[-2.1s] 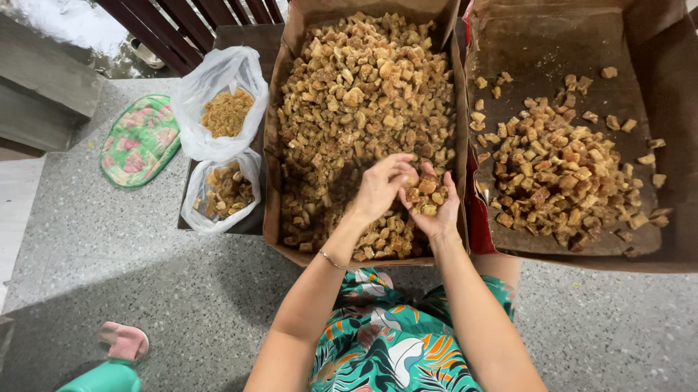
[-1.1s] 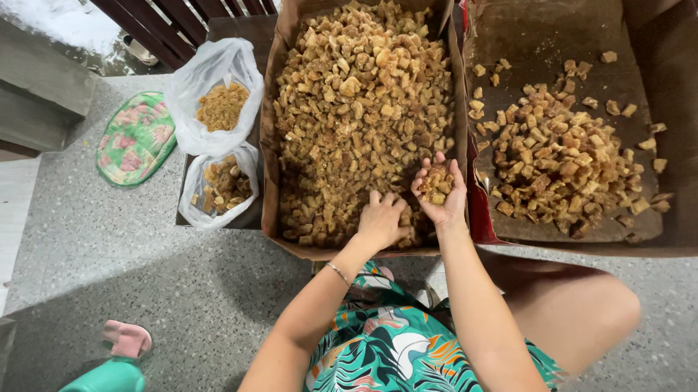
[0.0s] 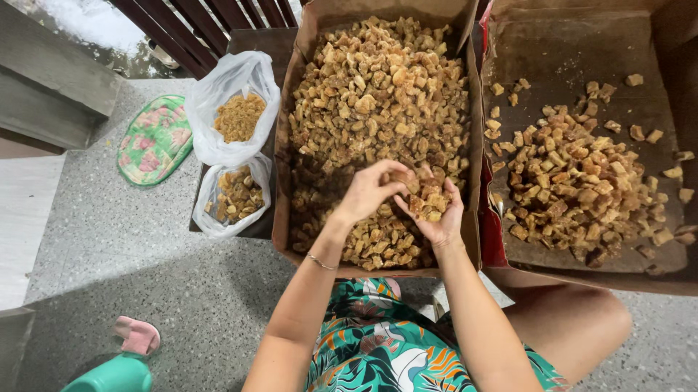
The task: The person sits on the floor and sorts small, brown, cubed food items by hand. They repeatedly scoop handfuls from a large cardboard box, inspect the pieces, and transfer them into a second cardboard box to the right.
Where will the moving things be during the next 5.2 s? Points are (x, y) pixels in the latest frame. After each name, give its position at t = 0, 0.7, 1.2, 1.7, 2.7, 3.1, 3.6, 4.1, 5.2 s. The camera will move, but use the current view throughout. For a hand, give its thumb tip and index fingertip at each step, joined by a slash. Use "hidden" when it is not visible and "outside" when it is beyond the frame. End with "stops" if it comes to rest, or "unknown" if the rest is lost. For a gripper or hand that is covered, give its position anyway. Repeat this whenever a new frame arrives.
handful of brown food cubes: (429, 200) (428, 198) (444, 197) (441, 196) (434, 196) (434, 195) (482, 166) (551, 126) hidden
left hand: (399, 188)/(404, 173) (395, 182)/(402, 170) (381, 168)/(386, 163) (394, 225)/(395, 204) (422, 178)/(429, 188) (422, 170)/(428, 167) (369, 182)/(379, 179) (382, 189)/(390, 185) (411, 195)/(416, 181)
right hand: (448, 180)/(425, 165) (452, 180)/(428, 166) (469, 181)/(450, 171) (466, 182)/(448, 169) (458, 179)/(433, 163) (461, 178)/(437, 161) (521, 153)/(495, 143) (589, 104)/(563, 104) (451, 175)/(416, 172)

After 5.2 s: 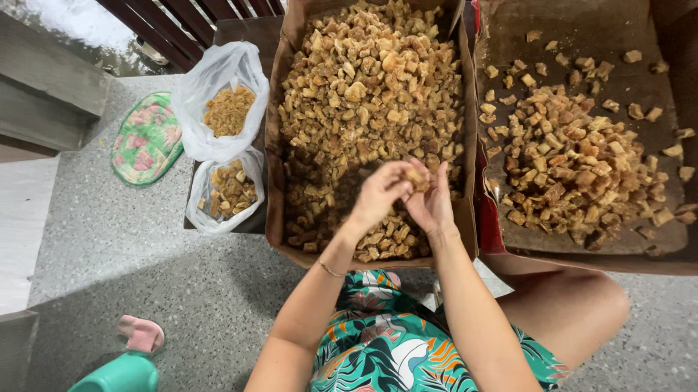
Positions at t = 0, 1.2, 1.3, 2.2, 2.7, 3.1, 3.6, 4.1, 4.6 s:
handful of brown food cubes: (414, 179) (418, 189) (421, 187) (429, 185) (425, 186) (428, 189) (420, 186) (426, 183) (429, 186)
left hand: (408, 184)/(413, 170) (396, 182)/(399, 163) (396, 198)/(397, 191) (357, 207)/(361, 191) (405, 157)/(414, 149) (418, 165)/(428, 154) (409, 161)/(410, 151) (365, 252)/(343, 223) (367, 218)/(373, 210)
right hand: (448, 163)/(413, 161) (434, 167)/(418, 165) (447, 166)/(419, 159) (457, 163)/(434, 159) (453, 161)/(421, 152) (462, 161)/(418, 152) (464, 162)/(413, 151) (448, 162)/(426, 152) (449, 163)/(431, 160)

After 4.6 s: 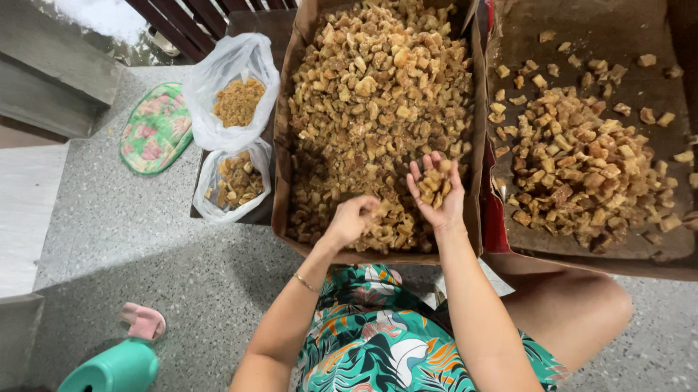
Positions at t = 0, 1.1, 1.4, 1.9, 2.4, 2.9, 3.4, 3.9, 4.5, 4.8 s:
handful of brown food cubes: (434, 184) (429, 183) (432, 178) (435, 182) (434, 181) (429, 178) (434, 180) (598, 133) hidden hidden
left hand: (371, 215)/(378, 207) (416, 167)/(431, 150) (364, 166)/(373, 162) (378, 212)/(378, 198) (374, 172)/(385, 163) (407, 158)/(414, 150) (355, 185)/(346, 165) (365, 220)/(345, 185) (368, 208)/(345, 191) (383, 190)/(386, 175)
right hand: (455, 161)/(437, 157) (454, 161)/(430, 154) (461, 159)/(437, 149) (463, 160)/(442, 154) (463, 160)/(435, 152) (460, 156)/(429, 149) (462, 156)/(436, 155) (668, 102)/(621, 108) (466, 153)/(456, 154) (453, 163)/(439, 161)

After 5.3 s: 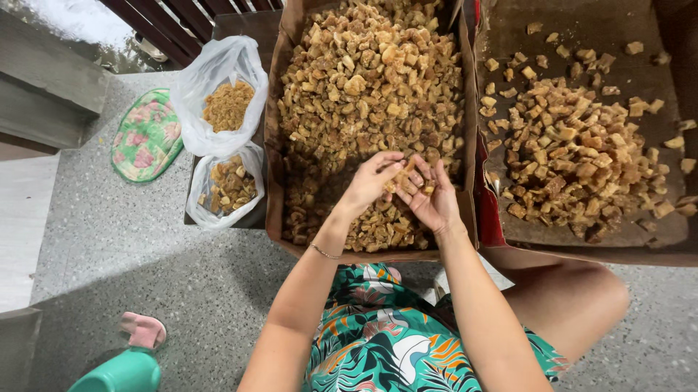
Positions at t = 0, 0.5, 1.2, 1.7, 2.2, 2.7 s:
handful of brown food cubes: (399, 177) (405, 171) (402, 172) (396, 177) (427, 185) (433, 181)
left hand: (396, 165)/(403, 157) (400, 171)/(402, 164) (396, 177)/(398, 155) (397, 176)/(397, 168) (397, 169)/(403, 155) (403, 189)/(410, 185)
right hand: (442, 159)/(416, 156) (426, 170)/(421, 156) (417, 174)/(410, 162) (410, 177)/(403, 171) (442, 163)/(421, 154) (452, 162)/(429, 154)

